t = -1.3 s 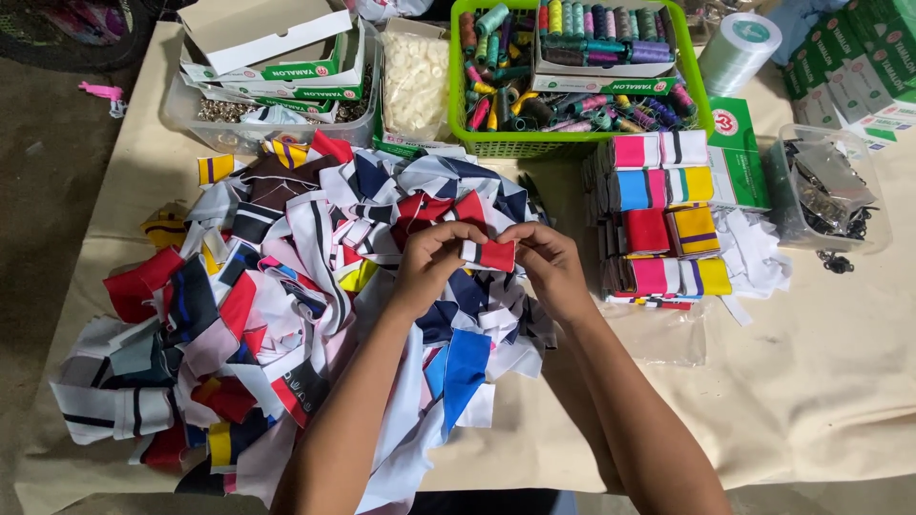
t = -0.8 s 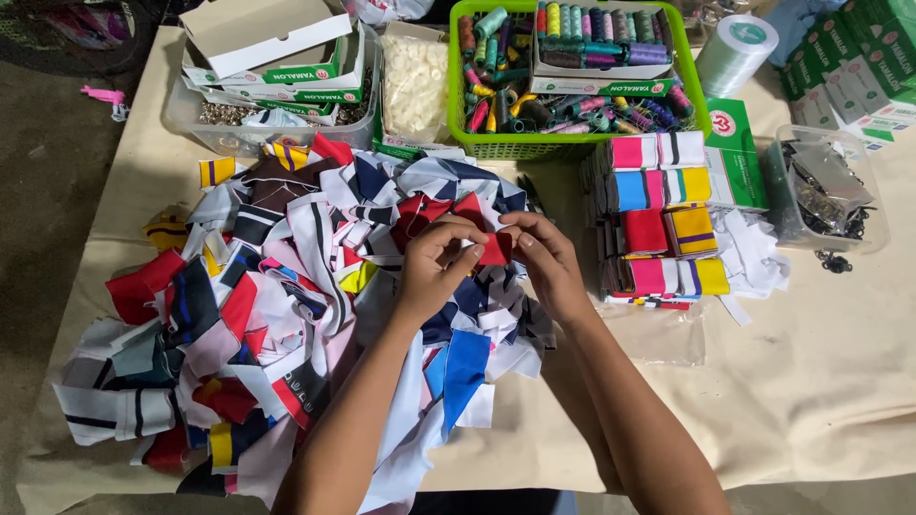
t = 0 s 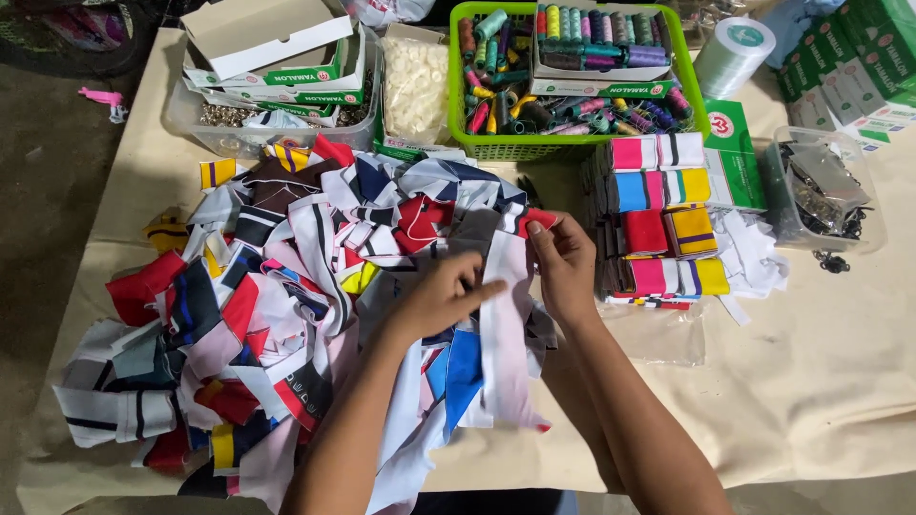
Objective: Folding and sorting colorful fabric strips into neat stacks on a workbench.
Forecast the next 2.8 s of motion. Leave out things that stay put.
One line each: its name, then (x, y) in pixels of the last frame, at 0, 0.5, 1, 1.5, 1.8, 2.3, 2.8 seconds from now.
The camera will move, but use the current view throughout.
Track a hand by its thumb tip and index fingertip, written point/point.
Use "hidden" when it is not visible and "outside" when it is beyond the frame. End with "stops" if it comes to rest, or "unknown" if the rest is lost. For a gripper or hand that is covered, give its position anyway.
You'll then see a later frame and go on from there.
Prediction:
folded red fabric strip with white and black stripes: (532, 222) (501, 240) (493, 231) (493, 254) (489, 239) (493, 233) (493, 256)
left hand: (501, 289)/(487, 287) (501, 245)/(486, 263) (487, 240)/(494, 233) (481, 244)/(486, 241) (481, 243)/(486, 236) (488, 246)/(486, 247) (468, 241)/(480, 243)
right hand: (535, 222)/(530, 219) (507, 239)/(499, 237) (501, 240)/(499, 229) (516, 246)/(499, 234) (501, 245)/(494, 228) (501, 240)/(495, 234) (524, 248)/(498, 243)

